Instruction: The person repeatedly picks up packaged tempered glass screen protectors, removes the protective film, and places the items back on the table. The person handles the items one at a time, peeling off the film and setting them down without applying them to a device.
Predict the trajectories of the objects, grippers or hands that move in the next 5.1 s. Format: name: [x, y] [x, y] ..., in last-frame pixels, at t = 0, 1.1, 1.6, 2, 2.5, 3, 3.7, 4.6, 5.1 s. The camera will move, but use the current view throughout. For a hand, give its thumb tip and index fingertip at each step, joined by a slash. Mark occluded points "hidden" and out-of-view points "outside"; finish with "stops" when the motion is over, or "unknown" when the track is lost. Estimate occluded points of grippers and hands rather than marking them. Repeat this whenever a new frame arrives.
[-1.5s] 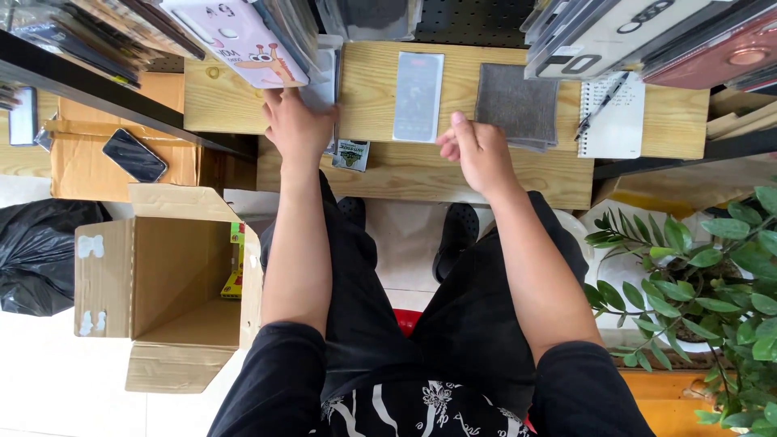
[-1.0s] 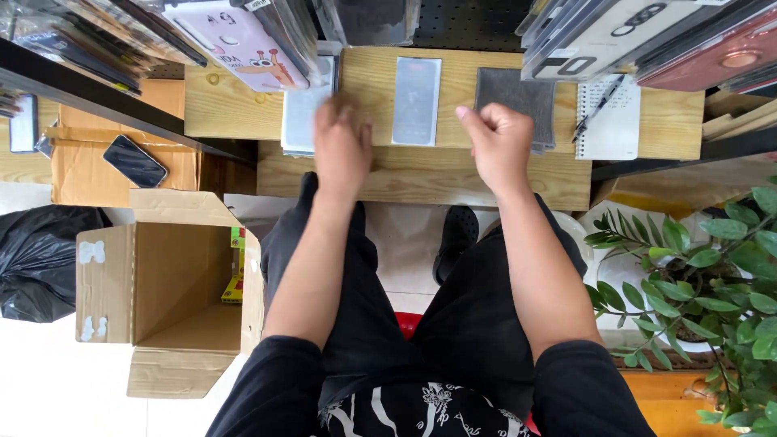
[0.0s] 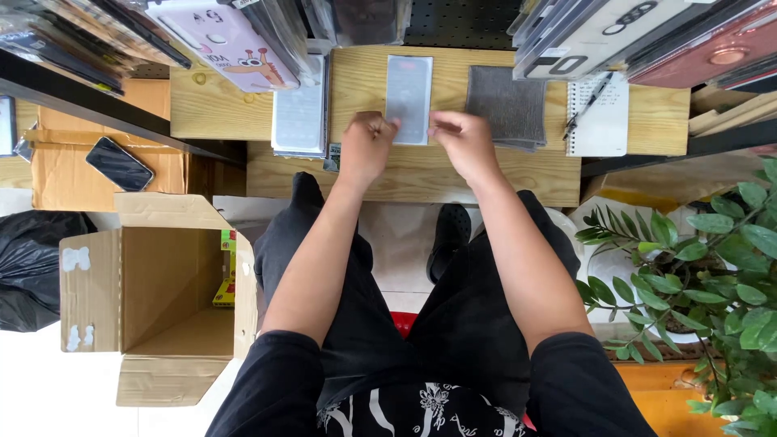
white translucent paper sleeve: [409, 100] [425, 91] [447, 86] [411, 123] [395, 138] [395, 138] [393, 137] [428, 216] [429, 203]
tempered glass screen protector with printed film: hidden hidden hidden hidden hidden [394, 125] [388, 107] [505, 131] [464, 149]
left hand: [393, 122]/[390, 141] [404, 127]/[401, 120] [404, 142]/[397, 121] [403, 114]/[409, 108] [400, 104]/[411, 107] [396, 104]/[414, 111] [389, 101]/[413, 113] [440, 209]/[461, 206] [420, 161]/[473, 174]
right hand: [429, 130]/[429, 111] [438, 118]/[439, 108] [456, 115]/[456, 109] [424, 148]/[417, 137] [394, 180]/[390, 175] [397, 174]/[394, 162] [397, 179]/[395, 177] [565, 106]/[530, 59] [518, 116]/[481, 82]

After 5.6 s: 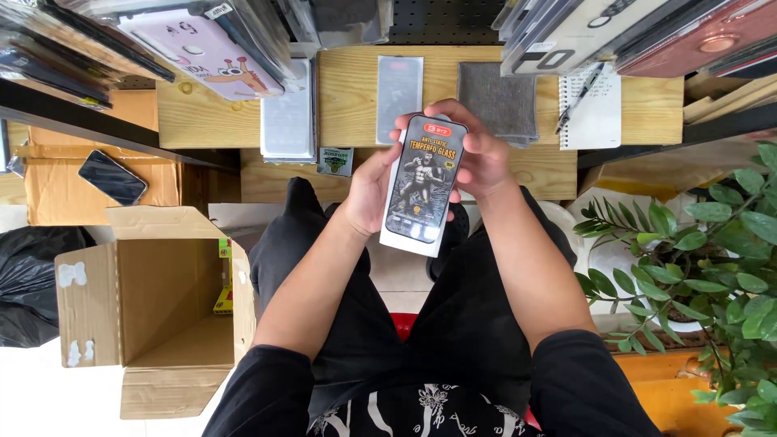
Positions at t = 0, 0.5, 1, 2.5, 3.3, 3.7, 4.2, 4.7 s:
white translucent paper sleeve: [419, 197] [415, 190] [399, 171] [398, 167] [362, 150] [360, 147] [389, 163] [395, 167]
tempered glass screen protector with printed film: [424, 178] [416, 183] [401, 166] [401, 164] [363, 143] [360, 142] [391, 160] [397, 166]
left hand: [404, 142]/[453, 156] [396, 131]/[452, 155] [368, 119]/[434, 121] [381, 123]/[423, 103] [323, 102]/[359, 73] [321, 101]/[360, 70] [349, 112]/[400, 89] [364, 120]/[418, 94]
right hand: [463, 133]/[426, 108] [453, 146]/[414, 112] [498, 118]/[482, 148] [411, 174]/[417, 106] [367, 253]/[344, 209] [394, 214]/[376, 163] [394, 212]/[370, 163] [430, 173]/[437, 105]

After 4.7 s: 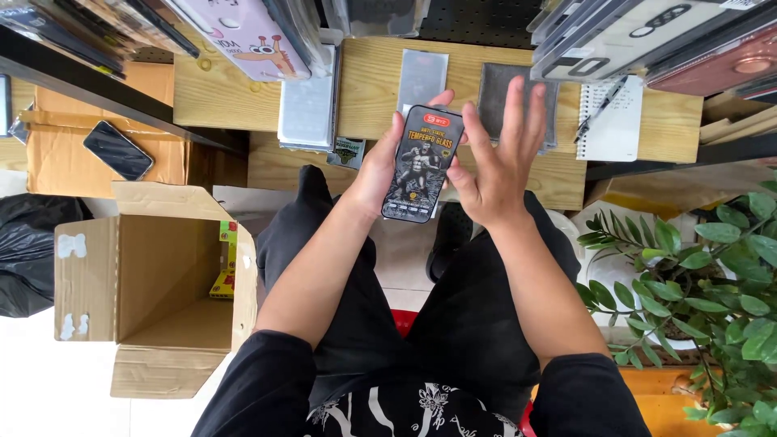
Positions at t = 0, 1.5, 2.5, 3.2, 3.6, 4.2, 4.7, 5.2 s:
white translucent paper sleeve: [420, 165] [425, 172] [402, 153] [389, 146] [390, 151] [387, 150] [385, 149] [399, 160]
tempered glass screen protector with printed film: [422, 164] [427, 170] [398, 146] [387, 137] [389, 142] [386, 142] [385, 142] [406, 150]
left hand: [396, 115]/[449, 93] [407, 128]/[455, 107] [375, 103]/[413, 84] [357, 99]/[381, 78] [356, 104]/[380, 95] [352, 103]/[379, 94] [348, 102]/[377, 91] [381, 102]/[396, 93]
right hand: [456, 174]/[469, 106] [463, 178]/[463, 112] [437, 217]/[418, 157] [436, 230]/[413, 183] [413, 232]/[393, 187] [418, 225]/[400, 188] [419, 231]/[406, 191] [423, 230]/[397, 186]

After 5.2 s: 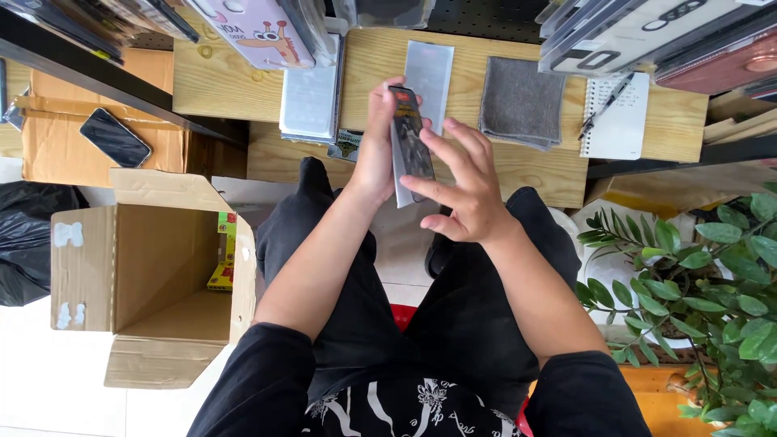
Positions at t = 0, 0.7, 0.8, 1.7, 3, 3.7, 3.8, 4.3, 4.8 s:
white translucent paper sleeve: [404, 153] [435, 166] [437, 164] [458, 148] [403, 152] [407, 157] stops
tempered glass screen protector with printed film: [412, 143] [441, 164] [442, 163] hidden [494, 155] [484, 156] [483, 157] [499, 144] [489, 151]
left hand: [387, 93]/[402, 84] [460, 154]/[464, 98] [464, 159]/[464, 99] [476, 179]/[459, 97] [418, 141]/[423, 95] [425, 148]/[431, 107] [426, 149]/[433, 108] [430, 151]/[436, 115] [427, 153]/[432, 122]
right hand: [428, 224]/[401, 179] [470, 184]/[448, 126] [473, 177]/[457, 119] [471, 154]/[472, 107] [545, 125]/[497, 89] [531, 128]/[480, 99] [528, 130]/[479, 99] [556, 109]/[494, 76] [535, 112]/[481, 98]

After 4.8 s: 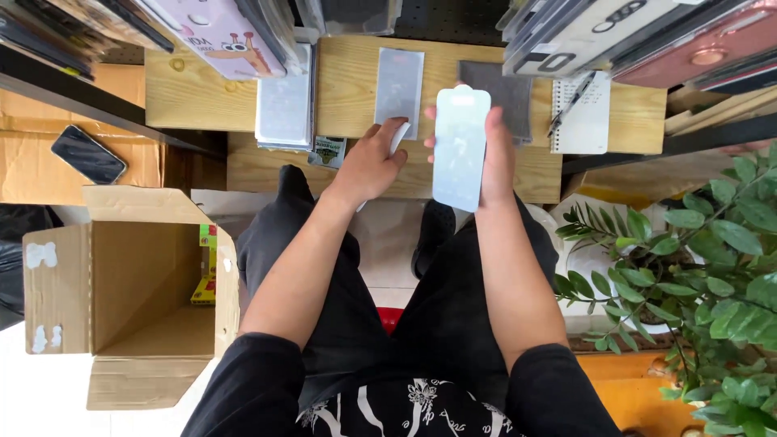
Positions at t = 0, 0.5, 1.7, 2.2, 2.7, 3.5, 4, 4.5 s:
white translucent paper sleeve: [384, 163] [386, 165] [389, 163] [394, 151] [406, 165] [373, 143] [402, 165] [372, 145]
tempered glass screen protector with printed film: [460, 148] [472, 148] [465, 133] [456, 127] [432, 135] [384, 104] [424, 136] [384, 113]
left hand: [403, 154]/[406, 123] [405, 156]/[409, 126] [408, 153]/[410, 124] [413, 135]/[418, 103] [423, 134]/[437, 114] [352, 95]/[399, 94] [403, 120]/[434, 124] [350, 91]/[404, 97]
right hand: [500, 109]/[449, 97] [524, 110]/[472, 79] [513, 91]/[465, 73] [468, 110]/[493, 70] [463, 109]/[470, 78] [373, 210]/[354, 166] [431, 138]/[443, 77] [369, 219]/[348, 173]

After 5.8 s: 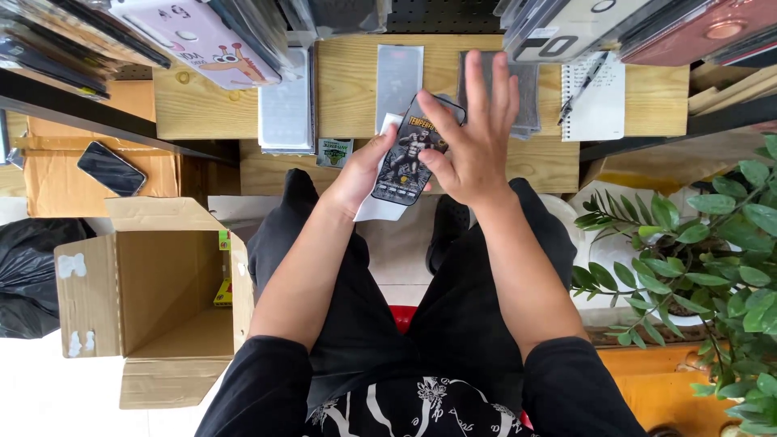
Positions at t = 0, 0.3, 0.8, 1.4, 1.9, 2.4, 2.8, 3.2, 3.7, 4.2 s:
white translucent paper sleeve: [390, 169] [381, 165] [405, 180] [396, 158] [404, 163] [402, 165] [405, 167] [415, 194] [419, 210] [420, 168]
tempered glass screen protector with printed film: [416, 149] [406, 142] [449, 158] [482, 140] [483, 143] [476, 149] [484, 149] [511, 132] [490, 141] hidden
left hand: [393, 125]/[431, 141] [376, 120]/[426, 128] [418, 146]/[440, 149] [405, 131]/[407, 133] [416, 143]/[408, 133] [414, 145]/[408, 136] [416, 149]/[409, 138] [432, 182]/[437, 162] [442, 199]/[446, 180] [428, 152]/[418, 138]
right hand: [425, 157]/[420, 93] [452, 137]/[450, 78] [512, 136]/[463, 88] [536, 99]/[483, 80] [549, 86]/[478, 80] [527, 67]/[460, 84] [548, 74]/[475, 83] [602, 81]/[529, 59] [577, 89]/[502, 73] [451, 108]/[412, 125]

